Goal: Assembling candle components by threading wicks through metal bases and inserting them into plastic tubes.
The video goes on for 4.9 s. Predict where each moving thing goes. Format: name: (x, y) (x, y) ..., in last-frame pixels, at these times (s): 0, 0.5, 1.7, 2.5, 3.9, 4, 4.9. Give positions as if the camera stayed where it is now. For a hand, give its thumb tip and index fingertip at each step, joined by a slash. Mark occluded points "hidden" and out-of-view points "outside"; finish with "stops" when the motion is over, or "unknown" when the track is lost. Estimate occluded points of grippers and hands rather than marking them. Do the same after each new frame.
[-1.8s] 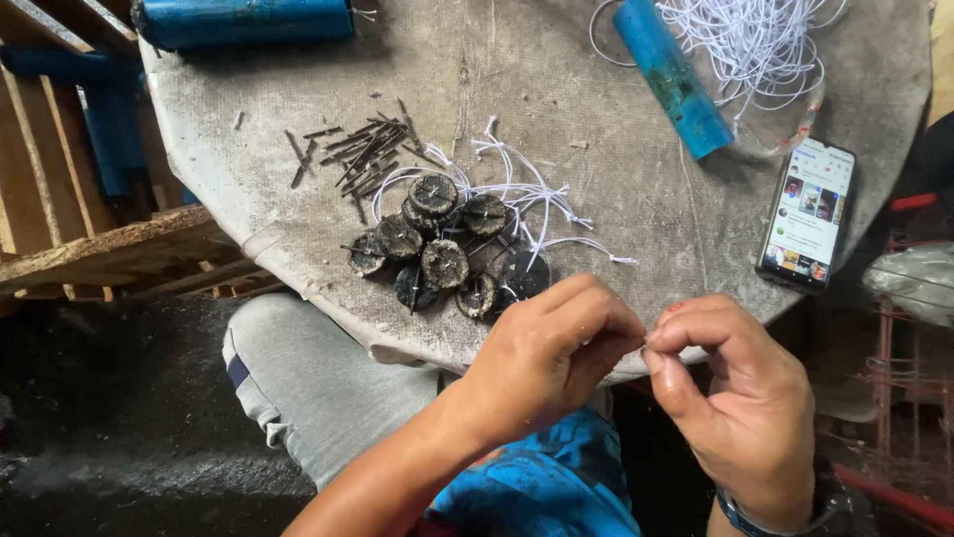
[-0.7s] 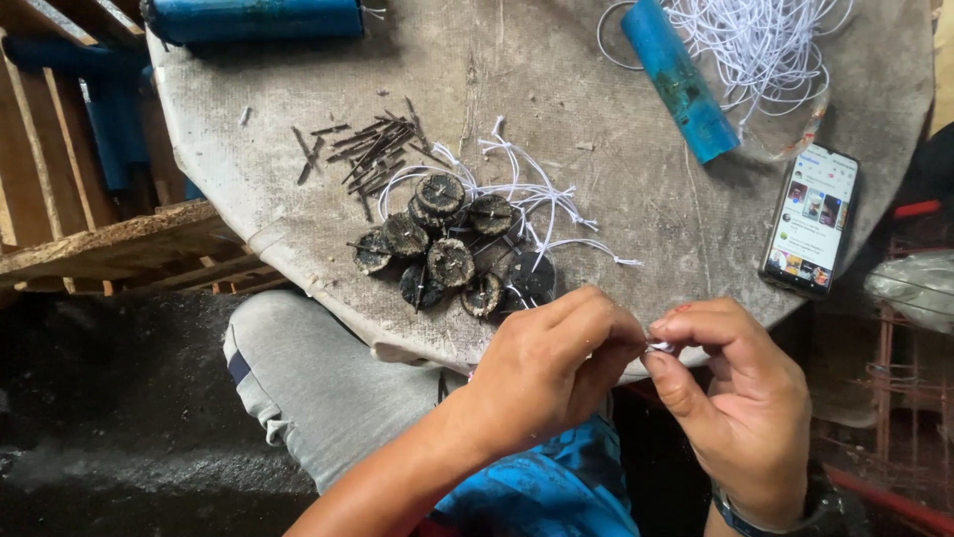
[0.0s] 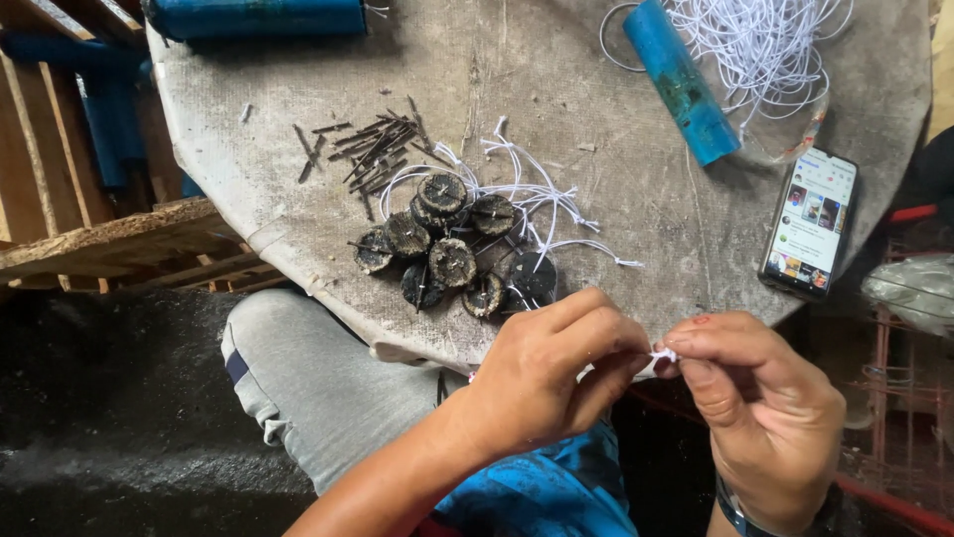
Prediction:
blue plastic tube: (681, 82) (681, 82) (681, 82) (681, 82) (681, 82) (681, 82) (703, 69)
round black base disc: hidden (577, 304) hidden hidden (619, 316) (580, 294) (393, 65)
knotted white wick cord: (662, 357) (656, 365) (665, 370) (656, 357) (775, 296) (775, 275) (600, 83)
left hand: (640, 354)/(638, 351) (632, 357)/(636, 360) (639, 374)/(641, 380) (640, 356)/(642, 352) (659, 355)/(654, 317) (627, 328)/(620, 284) unknown
right hand: (689, 358)/(682, 351) (727, 370)/(713, 332) (741, 327)/(734, 333) (664, 366)/(667, 357) (799, 300)/(749, 296) (856, 271)/(820, 263) (702, 130)/(738, 76)

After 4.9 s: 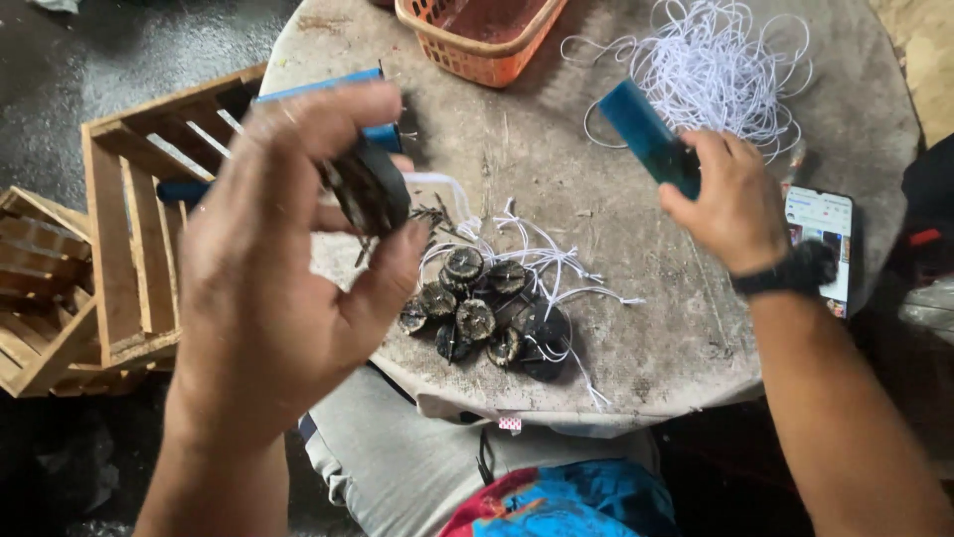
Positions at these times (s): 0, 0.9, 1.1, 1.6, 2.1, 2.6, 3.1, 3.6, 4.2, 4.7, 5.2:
blue plastic tube: (653, 140) (610, 218) (609, 220) (619, 234) (598, 251) (545, 302) (580, 319) (697, 343) (726, 352) (638, 348) (666, 334)
round black base disc: (367, 186) (511, 112) (525, 164) (555, 224) (472, 218) (456, 254) (472, 266) (567, 299) (658, 368) (591, 354) (605, 342)
knotted white wick cord: (444, 185) (650, 130) (605, 173) hidden hidden hidden hidden hidden hidden hidden hidden
left hand: (417, 216)/(379, 113) (554, 166)/(537, 20) (554, 209)/(574, 73) (573, 274)/(594, 146) (502, 228)/(484, 164) (465, 262)/(487, 221) (487, 269)/(505, 232) (579, 298)/(598, 273) (409, 251)/(413, 253) (388, 248)/(395, 235) (489, 245)/(490, 237)
right hand: (665, 186)/(685, 141) (606, 263)/(632, 217) (612, 265)/(637, 214) (621, 262)/(644, 218) (636, 288)/(652, 223) (770, 392)/(736, 357) (663, 375)/(661, 353) (787, 397)/(728, 368) (788, 391)/(765, 363) (704, 389)/(674, 355) (715, 370)/(718, 347)

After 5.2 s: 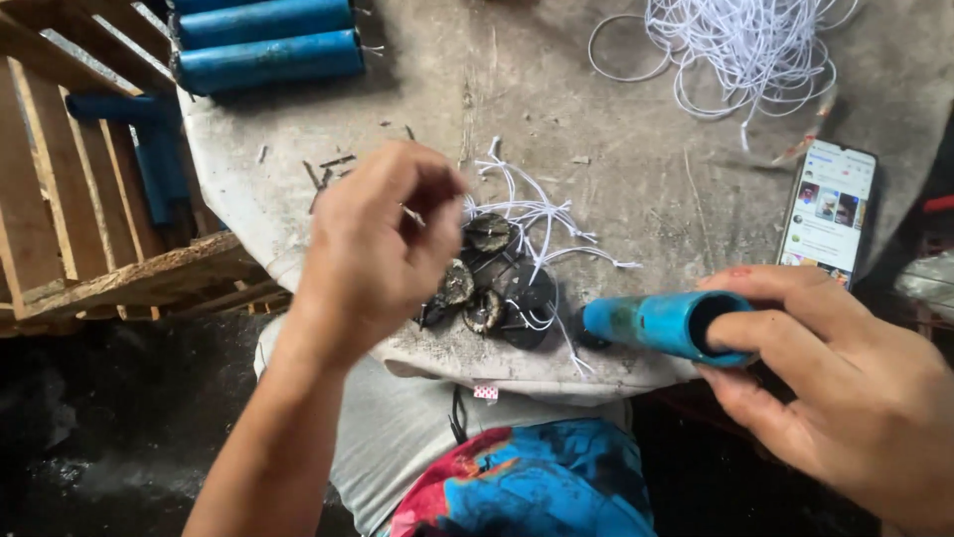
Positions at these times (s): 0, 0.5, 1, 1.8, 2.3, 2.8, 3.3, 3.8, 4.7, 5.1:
blue plastic tube: (666, 325) (673, 329) (693, 334) (692, 350) (697, 354) (704, 355) (682, 355) (670, 366) (687, 370) (691, 365)
round black base disc: (590, 324) hidden hidden (633, 312) (639, 314) (647, 317) (635, 314) (613, 331) (616, 341) (619, 345)
knotted white wick cord: hidden hidden hidden hidden hidden hidden hidden (724, 375) (740, 368) (737, 349)
thin dark stick: hidden hidden (649, 329) (737, 371) (721, 375) (707, 378) (696, 381) (685, 391) (707, 394) (704, 381)
left hand: (456, 205)/(458, 195) (529, 254)/(534, 253) (618, 323)/(630, 312) (727, 398)/(718, 393) (725, 376)/(697, 409) (728, 375)/(723, 384) (662, 376)/(637, 403) (636, 417)/(644, 456) (669, 422)/(660, 457) (666, 412)/(670, 444)
right hand: (714, 364)/(723, 340) (711, 355)/(719, 338) (707, 385)/(722, 347) (691, 414)/(745, 338) (684, 406)/(737, 344) (701, 407)/(742, 341) (671, 396)/(721, 340) (668, 422)/(714, 355) (696, 437)/(746, 347) (701, 423)/(742, 340)

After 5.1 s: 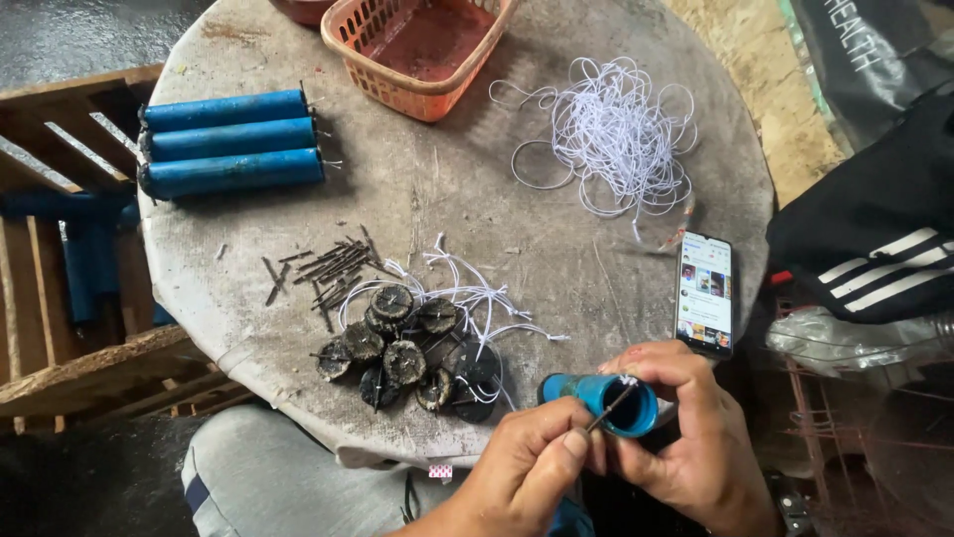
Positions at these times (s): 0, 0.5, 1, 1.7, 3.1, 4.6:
knotted white wick cord: (629, 382) (640, 375) (633, 384) (592, 378) (615, 372) (607, 385)
thin dark stick: (608, 409) (627, 404) (615, 415) (580, 419) (619, 416) hidden
left hand: (582, 435)/(591, 467) (604, 457)/(605, 471) (593, 448)/(556, 485) (562, 456)/(599, 479) (629, 467)/(622, 366) (613, 455)/(606, 356)
right hand: (613, 446)/(634, 376) (613, 429)/(645, 373) (611, 438)/(633, 377) (574, 443)/(587, 366) (636, 413)/(637, 370) (614, 397)/(622, 379)

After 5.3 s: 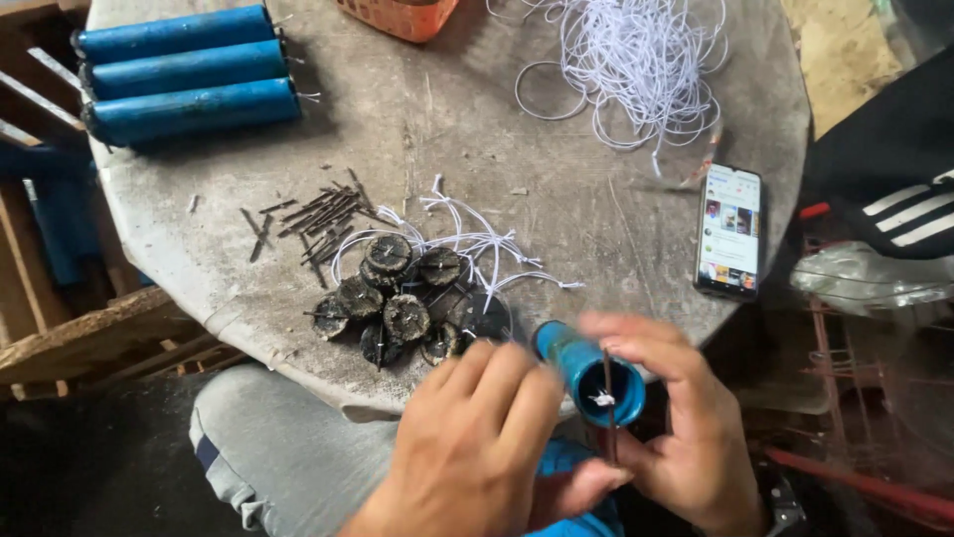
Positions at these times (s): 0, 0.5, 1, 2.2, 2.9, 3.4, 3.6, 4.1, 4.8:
blue plastic tube: (590, 373) (579, 389) (584, 379) hidden (544, 304) (551, 337) (550, 332) (547, 321) (543, 299)
round black base disc: (543, 337) (541, 333) (545, 317) (560, 351) (592, 316) (590, 319) (596, 323) (595, 299) (579, 296)
knotted white wick cord: (602, 398) (590, 435) (601, 423) hidden hidden hidden hidden hidden hidden
thin dark stick: (610, 403) (596, 429) (611, 412) hidden hidden hidden hidden hidden hidden
left hand: (621, 475)/(547, 396) (594, 487)/(570, 481) (596, 480)/(575, 473) (589, 399)/(552, 314) (577, 356)/(541, 341) (567, 355)/(541, 310) (556, 340)/(544, 320) (570, 328)/(536, 305) (542, 311)/(527, 300)
right hand: (604, 440)/(612, 354) (559, 446)/(610, 387) (575, 447)/(624, 380) (587, 407)/(606, 327) (583, 366)/(603, 283) (596, 365)/(579, 283) (603, 370)/(574, 292) (614, 348)/(585, 263) (589, 344)/(552, 264)

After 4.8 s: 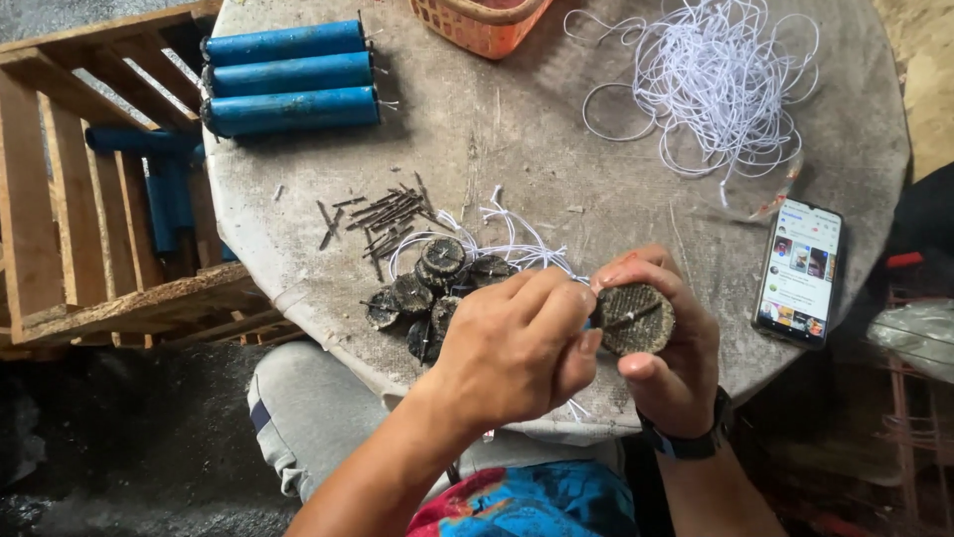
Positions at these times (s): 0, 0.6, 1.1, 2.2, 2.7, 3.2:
blue plastic tube: (595, 316) (552, 326) (519, 333) (376, 245) (285, 159) (311, 185)
round black base disc: (632, 318) (615, 323) (484, 336) (284, 261) (188, 181) (252, 211)
left hand: (593, 327)/(578, 315) (571, 313)/(574, 296) (507, 366)/(497, 294) (334, 271)/(319, 227) (203, 167)/(214, 183) (282, 239)/(218, 172)
right hand: (637, 365)/(607, 283) (586, 377)/(591, 264) (508, 371)/(508, 287) (404, 320)/(364, 218) (480, 293)/(481, 212) (399, 198)/(345, 140)

